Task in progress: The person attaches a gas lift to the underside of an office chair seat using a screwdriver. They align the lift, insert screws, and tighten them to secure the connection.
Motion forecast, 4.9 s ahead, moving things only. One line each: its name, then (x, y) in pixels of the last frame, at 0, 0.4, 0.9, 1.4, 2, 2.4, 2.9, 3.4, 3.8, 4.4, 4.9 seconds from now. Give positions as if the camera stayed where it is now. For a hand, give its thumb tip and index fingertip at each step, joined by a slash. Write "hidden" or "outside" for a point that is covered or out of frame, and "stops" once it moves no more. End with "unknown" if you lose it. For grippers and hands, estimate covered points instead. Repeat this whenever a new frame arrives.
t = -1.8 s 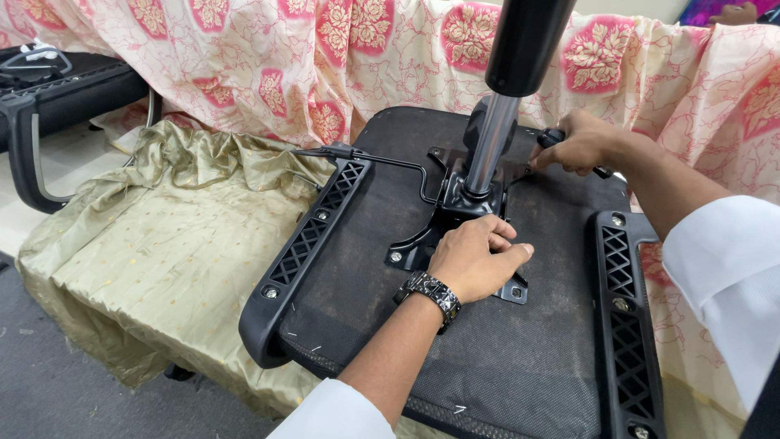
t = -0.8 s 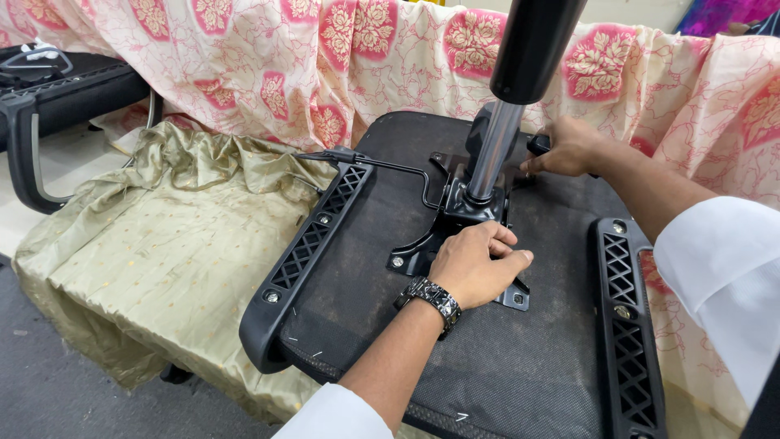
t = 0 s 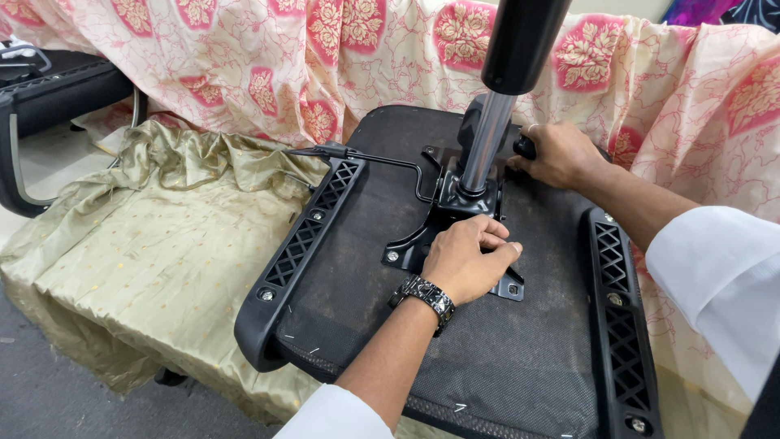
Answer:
left hand: (516, 248)/(502, 236) (515, 245)/(503, 237) (513, 243)/(503, 237) (482, 194)/(450, 166) (504, 157)/(476, 144) (503, 154)/(474, 140) (503, 154)/(478, 141) (503, 154)/(478, 141) (504, 153)/(477, 141) (505, 158)/(478, 143) (506, 160)/(481, 146)
right hand: (512, 165)/(531, 147) (514, 167)/(528, 143) (513, 172)/(535, 156) (527, 169)/(523, 158) (527, 171)/(526, 160) (524, 169)/(527, 156) (525, 169)/(525, 158) (522, 169)/(529, 160) (517, 170)/(538, 157) stops

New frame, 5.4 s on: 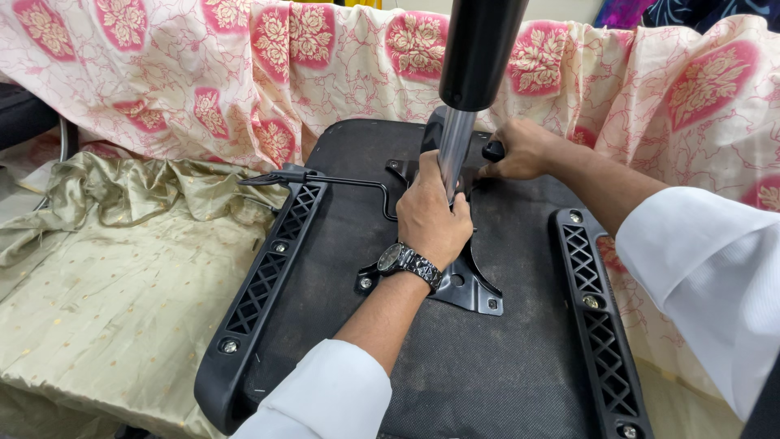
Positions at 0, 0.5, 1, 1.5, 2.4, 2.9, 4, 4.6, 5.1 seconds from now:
black-handled screwdriver: (495, 151) (570, 171) (548, 94) (524, 101) (507, 98) (511, 100) (515, 106) stops
right hand: (485, 176)/(505, 165) (534, 148)/(520, 140) (548, 66)/(606, 17) (523, 69)/(557, 21) (506, 62)/(529, 27) (508, 60)/(535, 33) (509, 60)/(543, 44) (519, 69)/(530, 44) (521, 73)/(540, 44)

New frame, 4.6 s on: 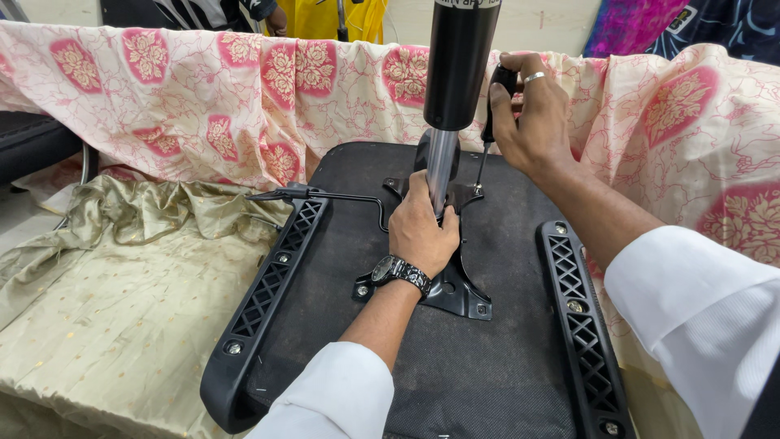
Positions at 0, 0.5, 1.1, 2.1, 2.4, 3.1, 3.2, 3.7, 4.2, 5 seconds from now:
right hand: (496, 88)/(505, 65) (497, 91)/(513, 66) (491, 97)/(520, 71) (489, 93)/(516, 68) (493, 101)/(507, 78) (497, 89)/(512, 72) (506, 92)/(515, 66) (487, 92)/(509, 71) (482, 96)/(505, 72) (500, 88)/(513, 63)

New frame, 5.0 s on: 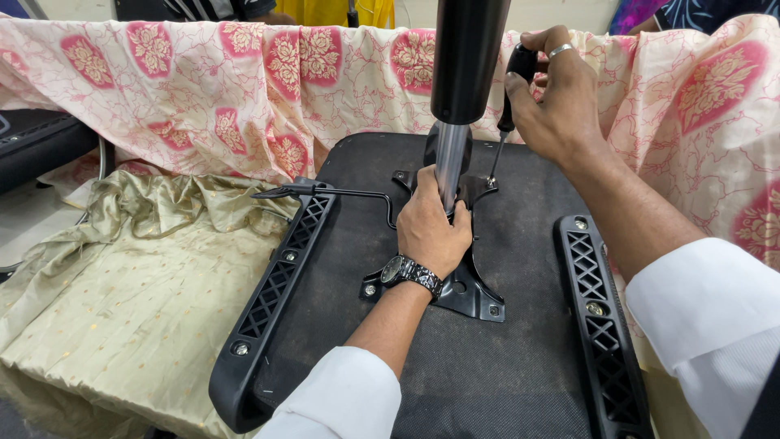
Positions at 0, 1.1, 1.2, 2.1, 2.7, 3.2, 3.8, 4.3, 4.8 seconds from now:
right hand: (515, 75)/(529, 48) (517, 77)/(542, 51) (522, 77)/(546, 49) (510, 82)/(541, 47) (517, 77)/(528, 48) (500, 83)/(524, 42) (504, 78)/(531, 53) (516, 85)/(534, 59) (520, 81)/(539, 52)

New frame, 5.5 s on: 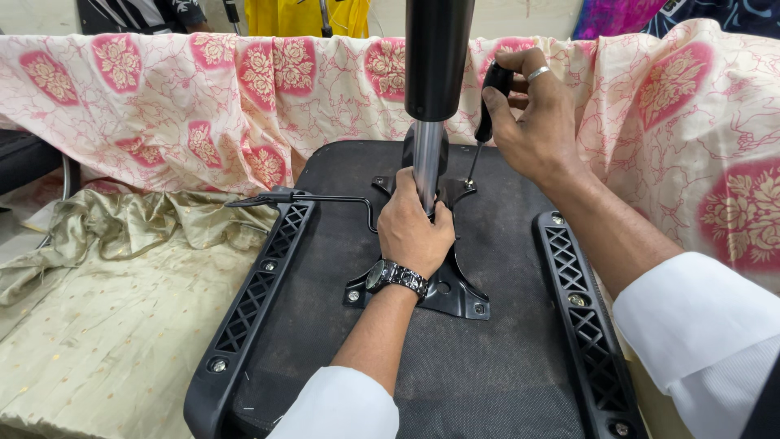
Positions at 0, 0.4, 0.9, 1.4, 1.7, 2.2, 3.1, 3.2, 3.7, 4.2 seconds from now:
right hand: (486, 90)/(500, 60) (498, 85)/(511, 60) (489, 83)/(505, 64) (477, 87)/(503, 63) (489, 87)/(512, 47) (491, 112)/(519, 45) (487, 120)/(516, 46) (489, 120)/(513, 47) (493, 121)/(526, 55) (474, 114)/(492, 43)

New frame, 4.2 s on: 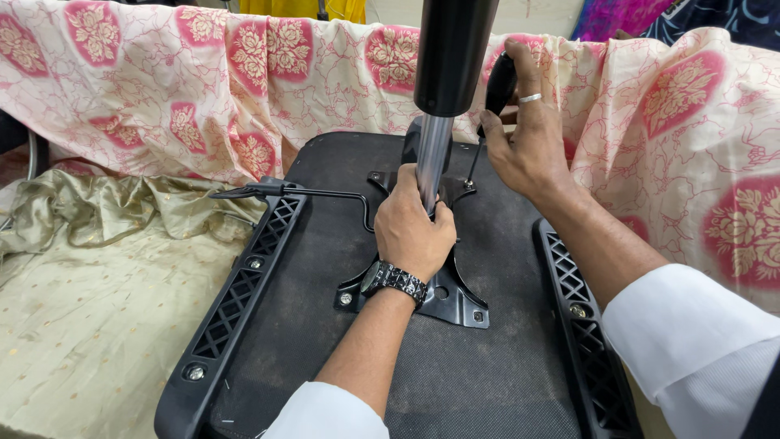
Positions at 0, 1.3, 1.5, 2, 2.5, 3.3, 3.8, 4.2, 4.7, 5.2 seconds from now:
black-handled screwdriver: (490, 112) (490, 112) (488, 111) (502, 112) (501, 112) (501, 114) (503, 115) (506, 116) (503, 116) (500, 114)
left hand: (438, 200)/(425, 180) (437, 199)/(423, 179) (437, 200)/(423, 180) (438, 199)/(423, 183) (439, 201)/(425, 183) (440, 203)/(425, 182) (442, 204)/(423, 179) (449, 214)/(417, 199) (465, 252)/(403, 168) (464, 256)/(410, 170)
right hand: (490, 113)/(516, 38) (483, 115)/(518, 38) (476, 120)/(514, 38) (499, 110)/(537, 44) (500, 99)/(528, 44) (501, 102)/(530, 51) (512, 99)/(535, 55) (507, 103)/(536, 50) (494, 107)/(528, 51) (500, 99)/(528, 44)

